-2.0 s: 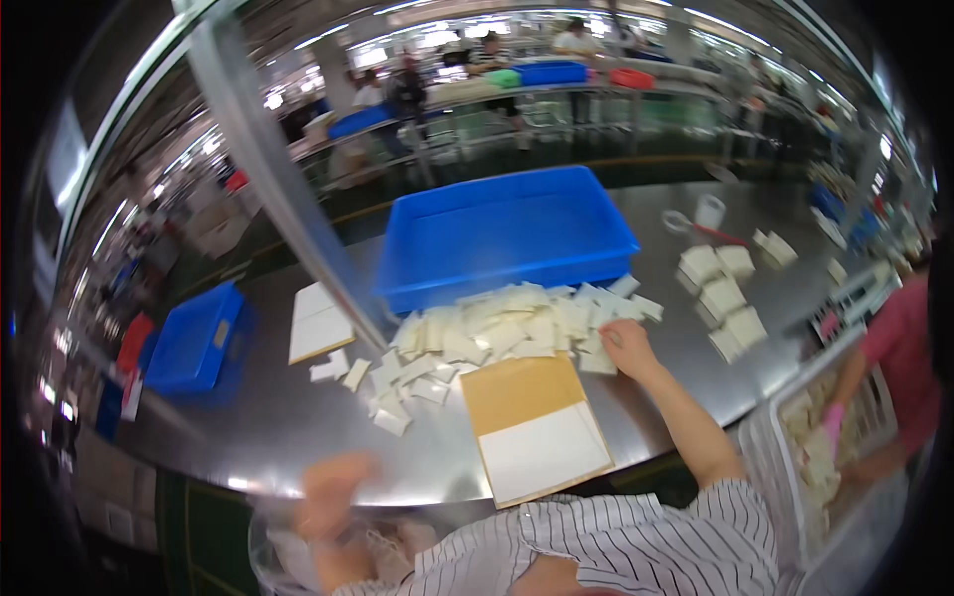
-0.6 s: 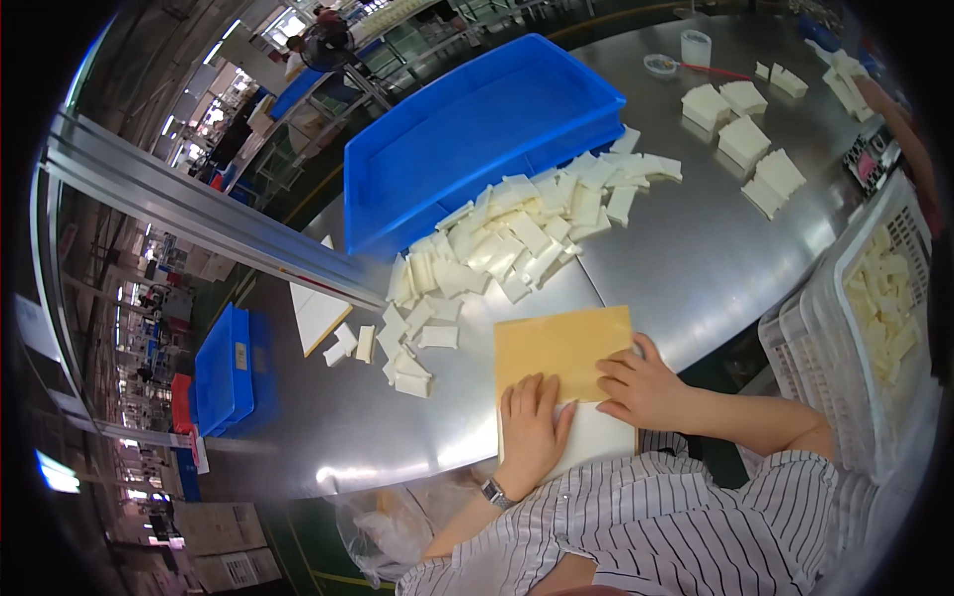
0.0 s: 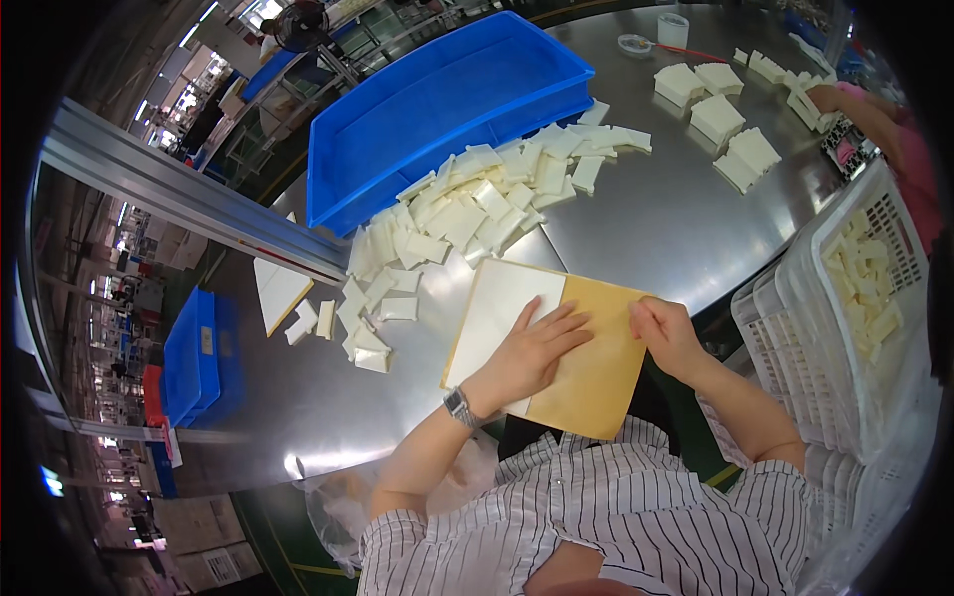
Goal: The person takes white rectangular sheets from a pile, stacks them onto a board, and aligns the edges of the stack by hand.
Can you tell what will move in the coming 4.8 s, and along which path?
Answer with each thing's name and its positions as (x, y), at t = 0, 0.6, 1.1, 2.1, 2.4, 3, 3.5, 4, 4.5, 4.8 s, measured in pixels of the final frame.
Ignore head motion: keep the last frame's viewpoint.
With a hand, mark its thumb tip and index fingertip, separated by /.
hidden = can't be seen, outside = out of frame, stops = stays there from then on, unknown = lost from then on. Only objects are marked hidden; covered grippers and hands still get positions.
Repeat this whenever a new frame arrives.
yellow backing sheet with white pads: (549, 347) (533, 350) (550, 319) (537, 320) stops
white adhesive pad: hidden hidden hidden (600, 245) (578, 291) (586, 278) (559, 356) stops
cream plastic cover: hidden hidden hidden hidden (493, 238) (552, 353) (539, 366) (534, 368) hidden hidden
left hand: (559, 358)/(588, 331) (551, 369)/(526, 321) (554, 328)/(546, 273) (499, 273)/(502, 241) (483, 215)/(498, 199) (547, 376)/(543, 346) (542, 383)/(529, 332) (543, 383)/(529, 334) (542, 382)/(533, 342) (543, 383)/(549, 349)
right hand: (633, 321)/(634, 328) (600, 372)/(594, 358) (598, 286)/(583, 260) (611, 229)/(599, 225) (585, 302)/(576, 273) (590, 299)/(601, 286) (578, 368)/(577, 350) (573, 366)/(572, 350) (579, 368)/(569, 341) (588, 361)/(574, 335)

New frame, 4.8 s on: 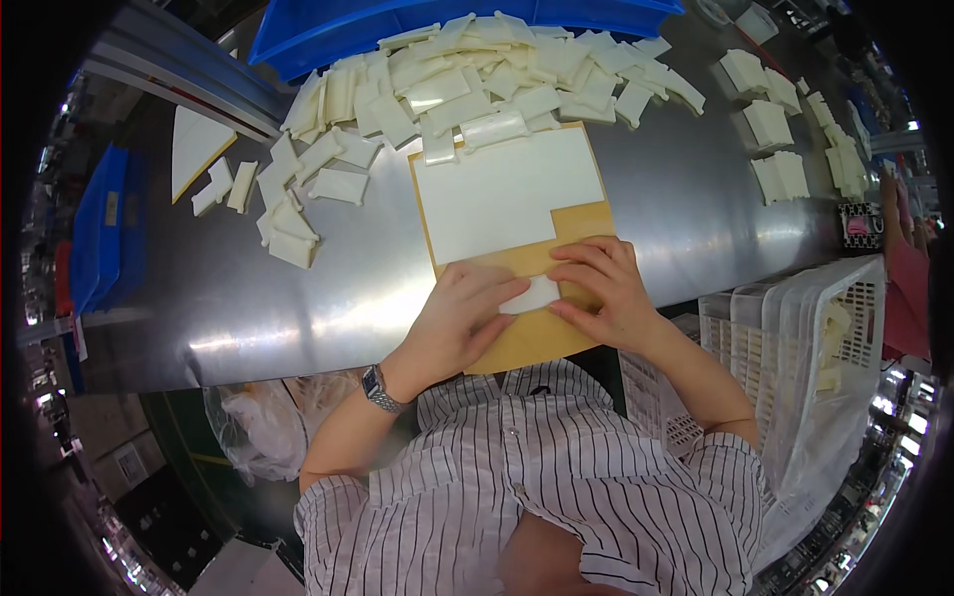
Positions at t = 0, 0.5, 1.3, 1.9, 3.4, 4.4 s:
white adhesive pad: hidden (565, 186) (608, 236) (594, 243) (536, 296) (540, 292)
cream plastic cover: (437, 92) (437, 92) (442, 101) (526, 293) hidden hidden
left hand: (505, 322)/(526, 286) (505, 321)/(526, 300) (417, 134)/(426, 107) (495, 319)/(501, 288) (507, 323)/(516, 291) (510, 323)/(526, 294)
right hand: (561, 308)/(558, 276) (574, 209)/(566, 179) (617, 244)/(615, 205) (578, 278)/(606, 248) (549, 316)/(545, 294) (589, 110)/(586, 98)

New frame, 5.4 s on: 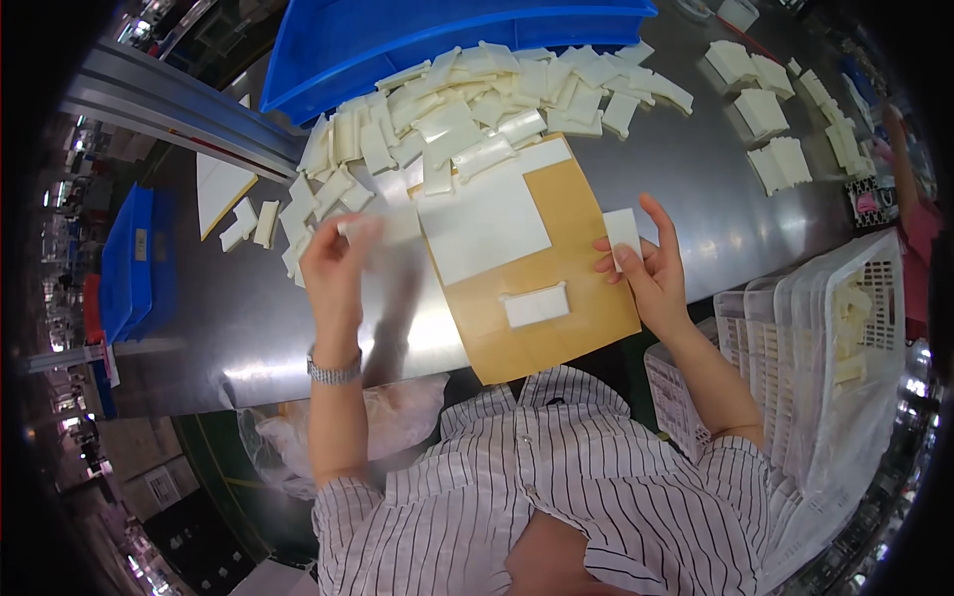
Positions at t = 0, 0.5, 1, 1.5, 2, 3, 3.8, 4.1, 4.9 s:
white adhesive pad: (622, 238) (612, 239) (601, 230) (549, 313) (540, 311) stops
white adhesive pad: (544, 153) (544, 153) (544, 153) (544, 153) (544, 153) (539, 153) (628, 135) (605, 216) (615, 241)
cream plastic cover: (382, 226) (533, 308) (534, 311) (511, 315) (506, 316) hidden hidden hidden hidden
cream plastic cover: (483, 155) (483, 155) (483, 155) (483, 155) (483, 155) (483, 155) (483, 155) (456, 140) (492, 289)
left hand: (372, 233)/(360, 212) (515, 308)/(512, 297) (523, 336)/(518, 285) (518, 333)/(513, 280) (523, 334)/(515, 284) (528, 333)/(524, 308) (468, 221)/(461, 191) (438, 156)/(441, 127) (487, 313)/(480, 292)
right hand: (620, 248)/(637, 201) (595, 271)/(622, 247) (598, 258)/(610, 239) (562, 328)/(559, 302) (553, 324)/(550, 301) (542, 160)/(535, 137) (659, 102)/(624, 99) (618, 211)/(611, 178) (600, 263)/(626, 246)

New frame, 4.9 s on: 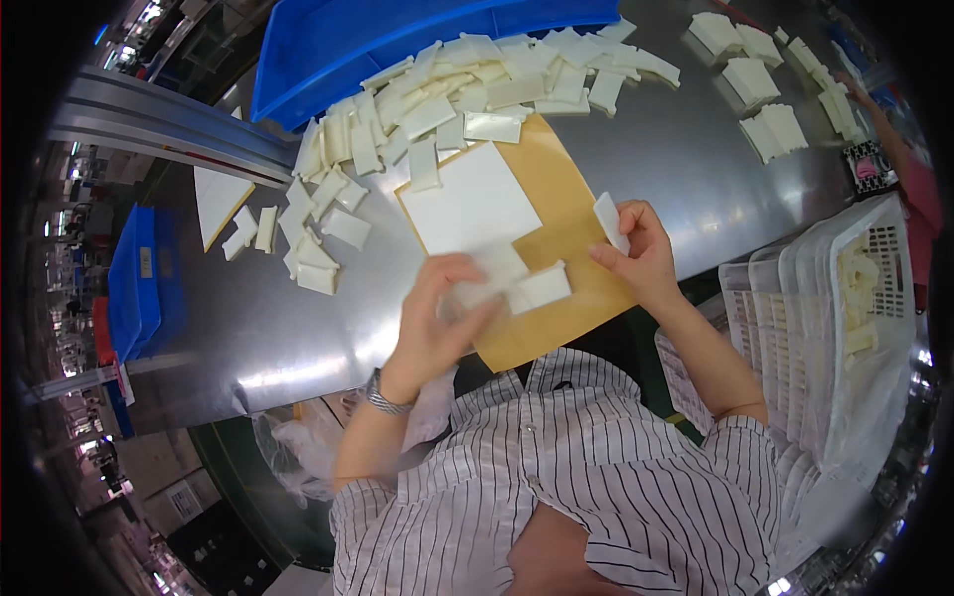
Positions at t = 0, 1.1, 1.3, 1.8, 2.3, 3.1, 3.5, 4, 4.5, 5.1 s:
white adhesive pad: (610, 221) (541, 299) (538, 295) (536, 293) (538, 288) (534, 293) (542, 289) stops
white adhesive pad: hidden hidden hidden hidden hidden hidden hidden (566, 144) (605, 205) (609, 209)
cream plastic cover: (489, 276) (509, 295) (505, 299) hidden hidden hidden hidden hidden hidden hidden
cream plastic cover: (493, 127) (493, 127) (493, 127) (493, 127) (493, 127) (493, 127) (493, 127) (493, 127) (493, 132) (378, 263)
left hand: (486, 301)/(477, 280) (516, 320)/(502, 274) (518, 321)/(505, 273) (523, 318)/(513, 289) (521, 319)/(519, 286) (533, 316)/(536, 277) (530, 318)/(541, 278) (503, 282)/(506, 242) (467, 136)/(493, 114) (371, 285)/(366, 276)
right hand: (597, 244)/(621, 225) (561, 311)/(556, 289) (559, 310)/(553, 287) (557, 307)/(551, 287) (571, 297)/(563, 271) (559, 292)/(552, 278) (536, 233)/(516, 212) (586, 135)/(569, 131) (604, 229)/(614, 185) (603, 227)/(613, 178)

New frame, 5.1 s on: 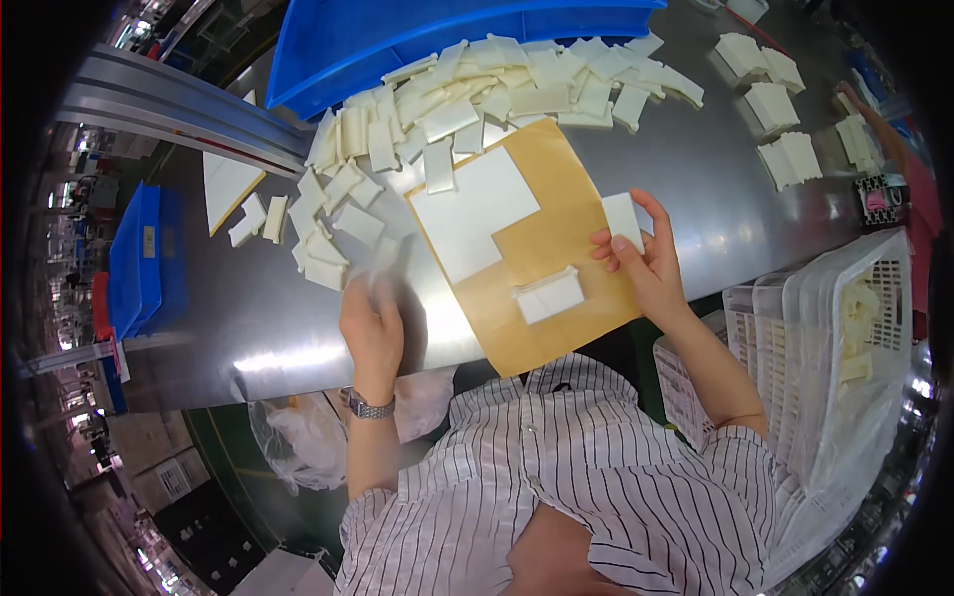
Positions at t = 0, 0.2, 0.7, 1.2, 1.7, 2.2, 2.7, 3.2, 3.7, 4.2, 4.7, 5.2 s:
white adhesive pad: (623, 223) (624, 225) (620, 217) (586, 246) (549, 300) (545, 296) (549, 287) (545, 286) (542, 278) (541, 278) stops
cream plastic cover: (388, 261) (390, 253) (555, 296) (550, 293) (519, 300) hidden hidden hidden hidden hidden hidden hidden
left hand: (380, 282)/(375, 273) (398, 281)/(397, 261) (536, 329)/(544, 305) (532, 321)/(534, 294) (532, 319)/(519, 277) (534, 319)/(526, 286) (532, 320)/(539, 293) (536, 314)/(544, 291) (534, 303)/(543, 280) (532, 307)/(544, 276) (526, 301)/(542, 273) (535, 303)/(543, 277)
right hand: (616, 241)/(629, 192) (613, 243)/(629, 208) (606, 251)/(628, 231) (600, 273)/(607, 255) (572, 313)/(565, 296) (569, 309)/(560, 293) (576, 300)/(577, 255) (573, 300)/(568, 261) (580, 267)/(568, 250) (565, 284)/(562, 266) stops

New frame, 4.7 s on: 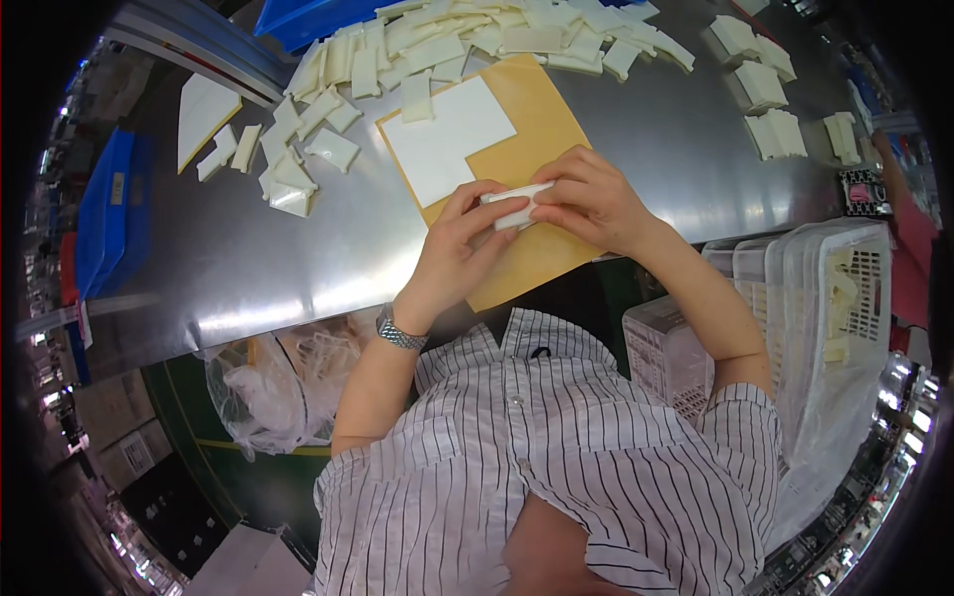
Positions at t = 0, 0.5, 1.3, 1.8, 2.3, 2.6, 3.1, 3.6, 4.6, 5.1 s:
white adhesive pad: hidden hidden (575, 61) (592, 130) (589, 162) (603, 163) (592, 152) (544, 212) (530, 214) (528, 214)
cream plastic cover: hidden hidden hidden (441, 55) (507, 200) (524, 213) (524, 212) (502, 217) hidden hidden
left hand: (503, 234)/(523, 204) (513, 236)/(524, 207) (480, 203)/(480, 164) (428, 78)/(434, 53) (493, 230)/(505, 200) (505, 244)/(526, 221) (502, 243)/(531, 225) (510, 245)/(499, 182) (509, 245)/(512, 215) (506, 243)/(511, 217)
right hand: (541, 219)/(548, 202) (541, 216)/(546, 202) (587, 43)/(569, 41) (589, 141)/(593, 109) (585, 168)/(608, 113) (590, 176)/(610, 142) (588, 189)/(598, 169) (565, 232)/(566, 214) (552, 236)/(550, 204) (556, 245)/(559, 179)

